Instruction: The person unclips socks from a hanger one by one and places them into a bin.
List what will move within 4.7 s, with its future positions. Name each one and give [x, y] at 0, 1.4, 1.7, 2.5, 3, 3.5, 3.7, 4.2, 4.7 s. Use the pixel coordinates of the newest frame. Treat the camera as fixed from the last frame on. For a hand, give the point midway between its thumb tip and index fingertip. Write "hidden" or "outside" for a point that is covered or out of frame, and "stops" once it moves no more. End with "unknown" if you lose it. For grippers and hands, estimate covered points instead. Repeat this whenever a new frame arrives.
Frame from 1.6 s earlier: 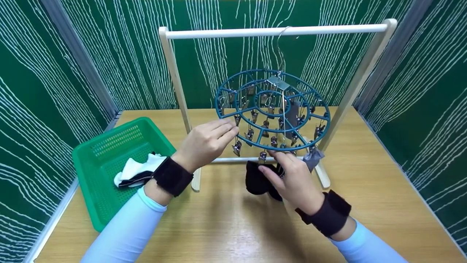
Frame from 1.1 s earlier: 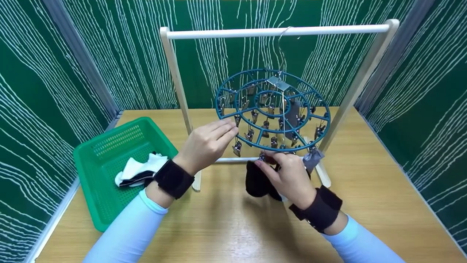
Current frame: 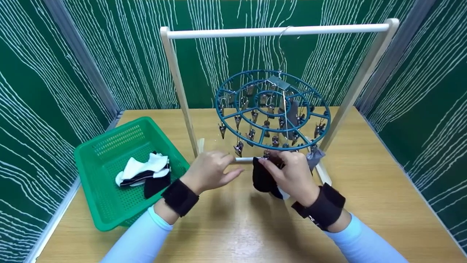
black sock: [262, 177] [258, 173] [256, 180] [230, 174] [206, 156] [178, 145] [168, 142] [149, 140] [138, 149]
left hand: [247, 166] [276, 172] [272, 173] [237, 164] [212, 145] [182, 133] [171, 130] [154, 128] [144, 139]

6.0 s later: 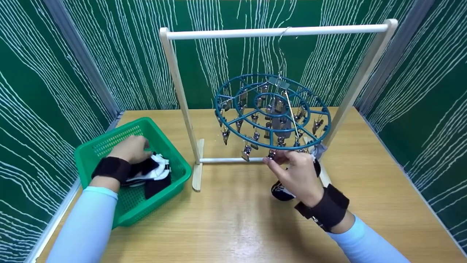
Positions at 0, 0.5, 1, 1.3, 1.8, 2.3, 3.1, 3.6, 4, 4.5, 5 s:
left hand: [160, 151] [170, 116] [202, 114] [229, 122] [259, 136] [266, 139] [256, 134] [252, 132] [248, 130] [242, 125] [254, 135]
right hand: [276, 157] [276, 158] [276, 158] [276, 158] [276, 157] [275, 156] [284, 158] [318, 140] [316, 139] [306, 144] [296, 147]

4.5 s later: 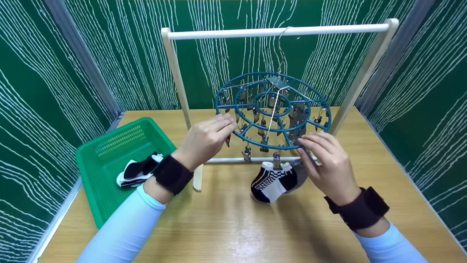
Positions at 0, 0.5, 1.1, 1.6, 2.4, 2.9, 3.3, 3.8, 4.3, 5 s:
black-and-white patterned sock: [273, 183] [273, 183] [273, 183] [273, 183] [273, 183] [273, 183] [273, 183] [273, 183] [273, 183] [256, 179]
left hand: [243, 125] [255, 135] [253, 133] [253, 132] [253, 133] [252, 133] [249, 139] [251, 165] [258, 171] [265, 176]
right hand: [307, 143] [297, 146] [294, 149] [278, 162] [270, 158] [266, 157] stops

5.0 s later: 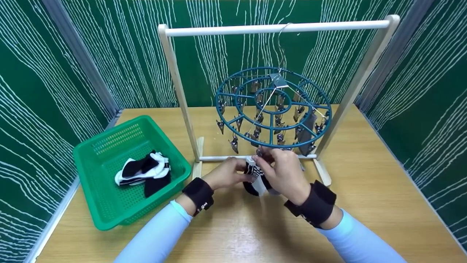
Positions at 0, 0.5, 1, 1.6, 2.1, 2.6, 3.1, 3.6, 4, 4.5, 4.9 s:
black-and-white patterned sock: [255, 178] [250, 179] [244, 175] [227, 167] [212, 155] [189, 143] [165, 137] [144, 137] [145, 147] [146, 159] [148, 160]
left hand: [265, 174] [255, 174] [251, 168] [232, 152] [216, 140] [191, 127] [167, 120] [147, 124] [143, 135] [145, 154] [150, 167]

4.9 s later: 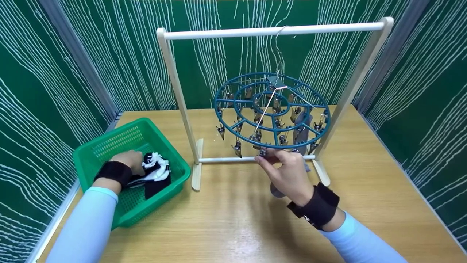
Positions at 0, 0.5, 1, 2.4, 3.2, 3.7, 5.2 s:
black-and-white patterned sock: [148, 160] [133, 166] stops
left hand: [150, 169] [164, 147] [185, 117] [254, 137] [249, 133] [247, 131] [257, 133]
right hand: [267, 156] [268, 155] [269, 156] [268, 156] [293, 152] [320, 133] [297, 142]

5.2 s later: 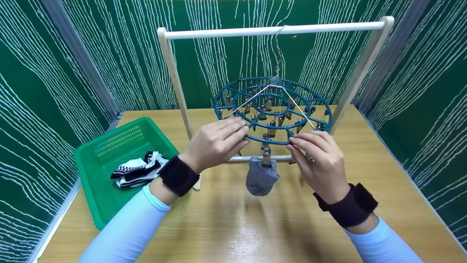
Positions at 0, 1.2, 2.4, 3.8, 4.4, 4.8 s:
gray sock: [262, 177] [262, 177] [262, 177] [260, 173] [259, 174] [252, 180]
left hand: [257, 133] [257, 132] [249, 146] [268, 171] [263, 171] [256, 167]
right hand: [298, 142] [273, 155] [270, 148] [272, 150] stops

